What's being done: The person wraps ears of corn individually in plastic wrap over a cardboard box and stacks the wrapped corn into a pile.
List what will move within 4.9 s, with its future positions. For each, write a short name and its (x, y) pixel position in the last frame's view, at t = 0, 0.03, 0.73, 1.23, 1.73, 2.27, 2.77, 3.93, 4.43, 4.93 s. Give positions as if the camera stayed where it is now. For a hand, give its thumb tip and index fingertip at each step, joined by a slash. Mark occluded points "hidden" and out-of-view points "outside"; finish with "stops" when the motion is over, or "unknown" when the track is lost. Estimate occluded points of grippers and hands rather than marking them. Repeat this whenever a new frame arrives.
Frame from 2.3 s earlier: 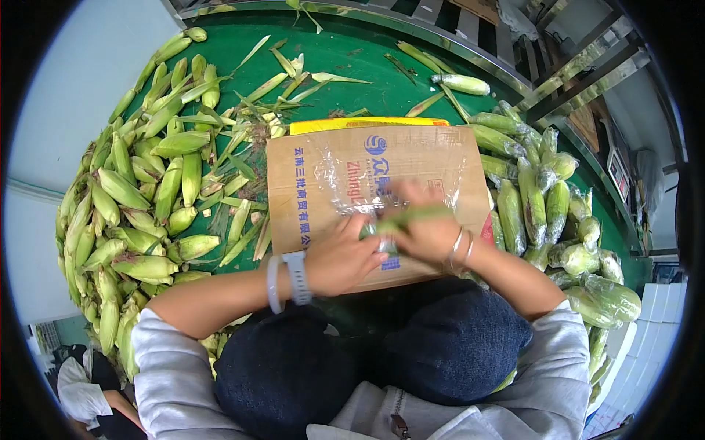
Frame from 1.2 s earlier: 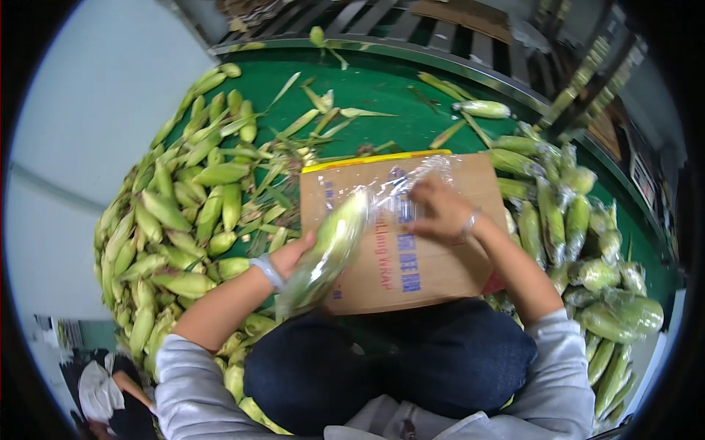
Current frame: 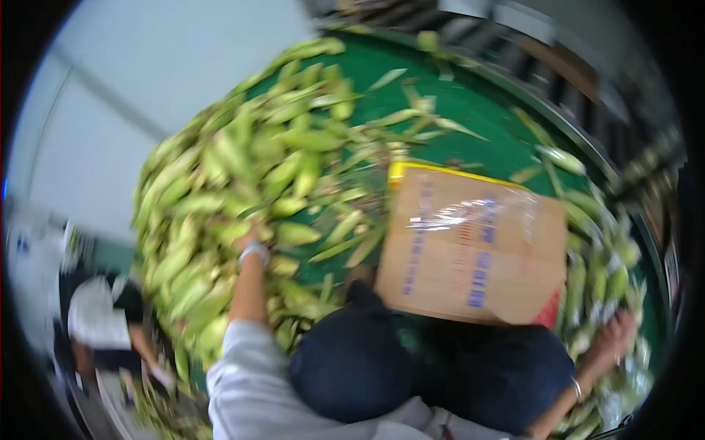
ear of corn in green husk: (233, 232) (244, 228) (487, 194) (479, 187) (440, 287) (472, 220) (405, 224) hidden (634, 362) (634, 362)
ear of corn in green husk: hidden hidden hidden hidden hidden hidden hidden (244, 206) (467, 167) (464, 191)
left hand: (255, 214)/(248, 224) (248, 214)/(254, 219) (452, 203)/(474, 173) (420, 214)/(411, 201) (422, 320)/(423, 301) (457, 233)/(466, 203) (411, 222)/(426, 225) (234, 199)/(244, 199) (439, 190)/(450, 150) (435, 241)/(428, 207)
right hand: (617, 331)/(625, 315) (600, 314)/(610, 299) (568, 245)/(563, 249) (463, 199)/(468, 164) (437, 287)/(432, 264) (484, 184)/(484, 178) (453, 231)/(448, 214) (574, 286)/(585, 269) (531, 242)/(527, 245) (449, 206)/(461, 162)

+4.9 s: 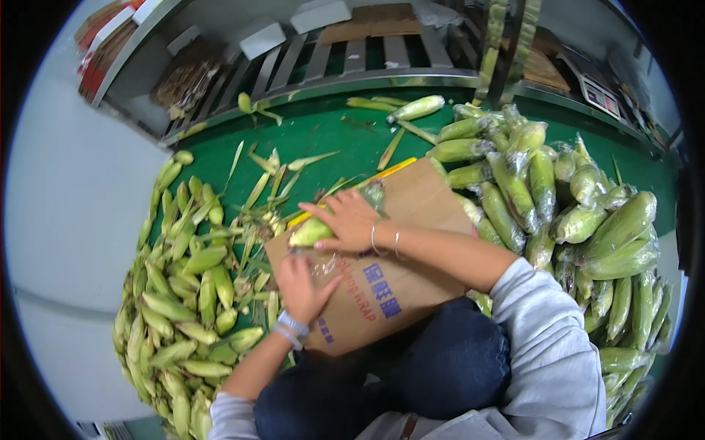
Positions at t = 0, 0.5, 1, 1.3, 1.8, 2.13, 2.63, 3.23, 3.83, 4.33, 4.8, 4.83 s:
ear of corn in green husk: (331, 221) (376, 313) (342, 222) (342, 335) (232, 290) (266, 287) (405, 256) (631, 298) stops
ear of corn in green husk: hidden hidden hidden hidden hidden hidden hidden (201, 399) (347, 209) (339, 214) (374, 277) (372, 271)
left hand: (335, 278)/(307, 258) (336, 354)/(331, 347) (343, 248)/(336, 211) (325, 352)/(352, 331) (209, 339)/(239, 272) (242, 276)/(223, 260) (289, 314)/(307, 305) (215, 410)/(189, 395) (347, 230)/(333, 193) (302, 285)/(297, 284) (396, 308)/(371, 269) (402, 301)/(377, 261)
right hand: (322, 246)/(305, 203) (371, 332)/(354, 312) (359, 200)/(353, 190) (357, 202)/(356, 194) (363, 237)/(356, 218) (313, 310)/(307, 296) (446, 209)/(445, 190) (412, 221)/(430, 215) (392, 170)/(382, 165) (360, 225)/(341, 197) (374, 254)/(357, 237) (371, 239)/(358, 222)

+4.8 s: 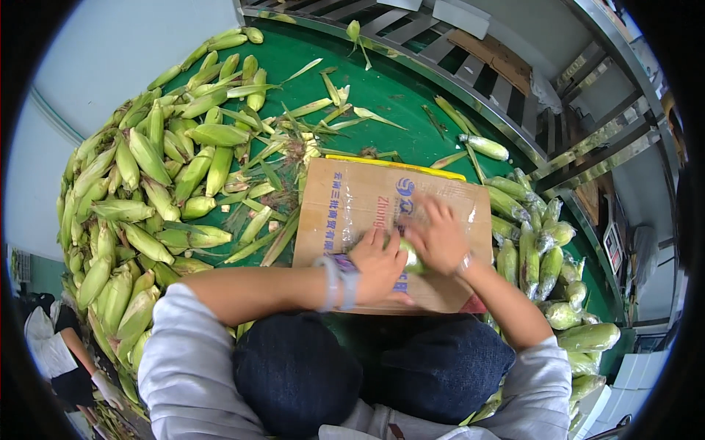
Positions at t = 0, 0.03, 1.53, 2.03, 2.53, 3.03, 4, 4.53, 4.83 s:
ear of corn in green husk: (401, 255) (399, 249) (384, 206) hidden hidden hidden hidden hidden hidden
large ear of corn in green husk: (202, 236) (202, 236) (202, 236) (209, 232) (309, 168) (346, 149) (409, 175) (398, 190) (406, 197)
left hand: (404, 294)/(403, 247) (411, 291)/(413, 243) (328, 179)/(353, 184) (225, 224)/(219, 238) (302, 233)/(290, 193) (340, 198)/(306, 170) (358, 193)/(370, 156) (366, 231)/(361, 208) (307, 228)/(305, 228)
right hand: (411, 236)/(406, 212) (414, 221)/(412, 199) (454, 201)/(458, 185) (614, 371)/(614, 365) (379, 261)/(365, 228) (349, 167)/(340, 145) (449, 241)/(453, 246) (382, 211)/(388, 170) (396, 219)/(399, 182)

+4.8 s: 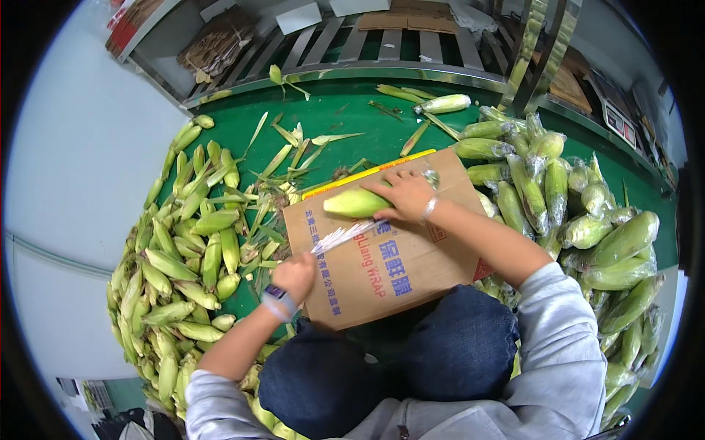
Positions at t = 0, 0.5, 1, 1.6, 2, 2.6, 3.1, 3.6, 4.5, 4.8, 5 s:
large ear of corn in green husk: (371, 199) (373, 229) (380, 249) (301, 198) (455, 247) hidden (604, 404) stops
plastic-wrapped ear of corn: hidden hidden hidden (533, 372) (533, 372) (533, 372) (533, 372) (533, 372) (518, 382) outside outside
left hand: (307, 264)/(306, 265) (384, 261)/(377, 230) (352, 267)/(368, 239) (306, 202)/(320, 195) (342, 185)/(346, 164) (438, 270)/(442, 249) (405, 284)/(416, 258) (436, 270)/(450, 254) (385, 294)/(403, 278) (373, 289)/(387, 276) (389, 293)/(402, 280)
right hand: (376, 221)/(362, 189) (369, 193)/(366, 178) (370, 163)/(370, 164) (329, 256)/(327, 235) (477, 243)/(490, 221) (604, 402)/(619, 412) (583, 325)/(617, 313) (555, 347)/(580, 334) (503, 393)/(526, 387) (568, 430)/(582, 438) (523, 385)/(549, 374)

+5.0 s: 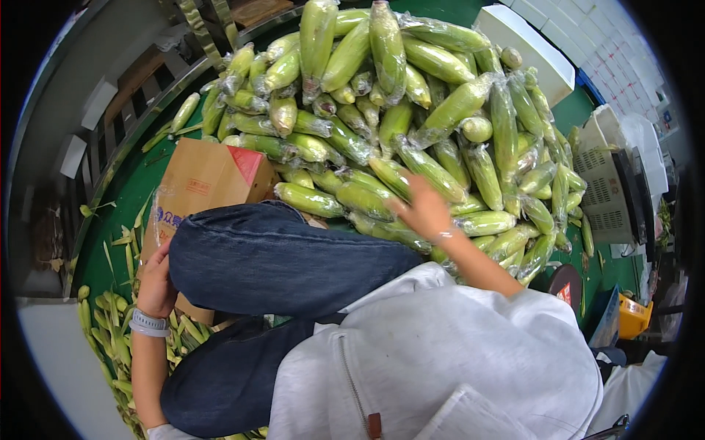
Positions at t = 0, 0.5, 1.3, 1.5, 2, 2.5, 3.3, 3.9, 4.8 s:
ear of corn in green husk: hidden hidden (263, 368) (262, 348) (107, 316) (161, 215) (191, 261) (175, 205) (146, 235)
plastic-wrapped ear of corn: (401, 183) (518, 158) hidden hidden hidden hidden hidden hidden hidden
left hand: (174, 250)/(182, 237) (179, 273)/(191, 268) (308, 378)/(306, 383) (281, 336)/(268, 354) (124, 317)/(110, 317) (173, 235)/(149, 212) (189, 287)/(202, 297) (180, 221)/(166, 211) (110, 252)/(117, 242)
right hand: (392, 203)/(405, 172) (509, 182)/(540, 163) (194, 231)/(192, 232) (202, 253)/(196, 262) (184, 186)/(211, 166) (144, 162)/(148, 167) (231, 257)/(209, 252) (176, 191)/(172, 191) (179, 218)/(158, 204)

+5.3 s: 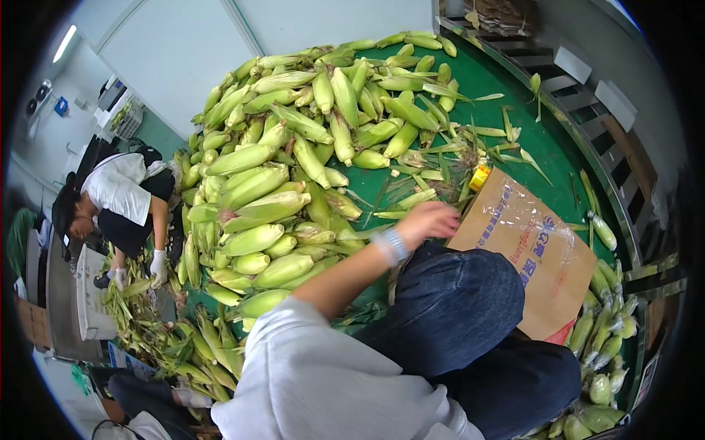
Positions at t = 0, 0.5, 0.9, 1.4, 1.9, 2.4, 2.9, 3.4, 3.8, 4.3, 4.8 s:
long ear of corn in green husk: (268, 210) (273, 207) (296, 165) hidden hidden hidden hidden hidden hidden hidden hidden
ear of corn in green husk: hidden hidden hidden hidden (312, 326) (326, 292) (359, 253) (367, 289) stops
ear of corn in green husk: hidden hidden hidden hidden (275, 328) (275, 328) (275, 328) (279, 330) (293, 306) (311, 308) hidden
large ear of corn in green husk: hidden (271, 293) (271, 293) (271, 293) (271, 293) (271, 293) (271, 293) (271, 293) (271, 293) (300, 245) (285, 240)
left hand: (452, 215)/(454, 219) (230, 217)/(221, 219) (306, 178)/(281, 187) (272, 277)/(266, 274) (271, 339)/(294, 344) (294, 290)/(303, 308) (342, 246)/(330, 265) (243, 339)/(267, 343) (249, 299)/(273, 287) (262, 283)/(288, 272) (335, 170)/(331, 173)
right hand: (582, 419)/(586, 419) (630, 379)/(634, 369) (582, 277)/(579, 268) (565, 290)/(563, 282) (481, 287)/(478, 279) (487, 291)/(484, 285) (476, 283)/(472, 279) (486, 283)/(482, 281) (490, 284)/(484, 283) (503, 285)/(497, 283) (499, 313)/(490, 296)

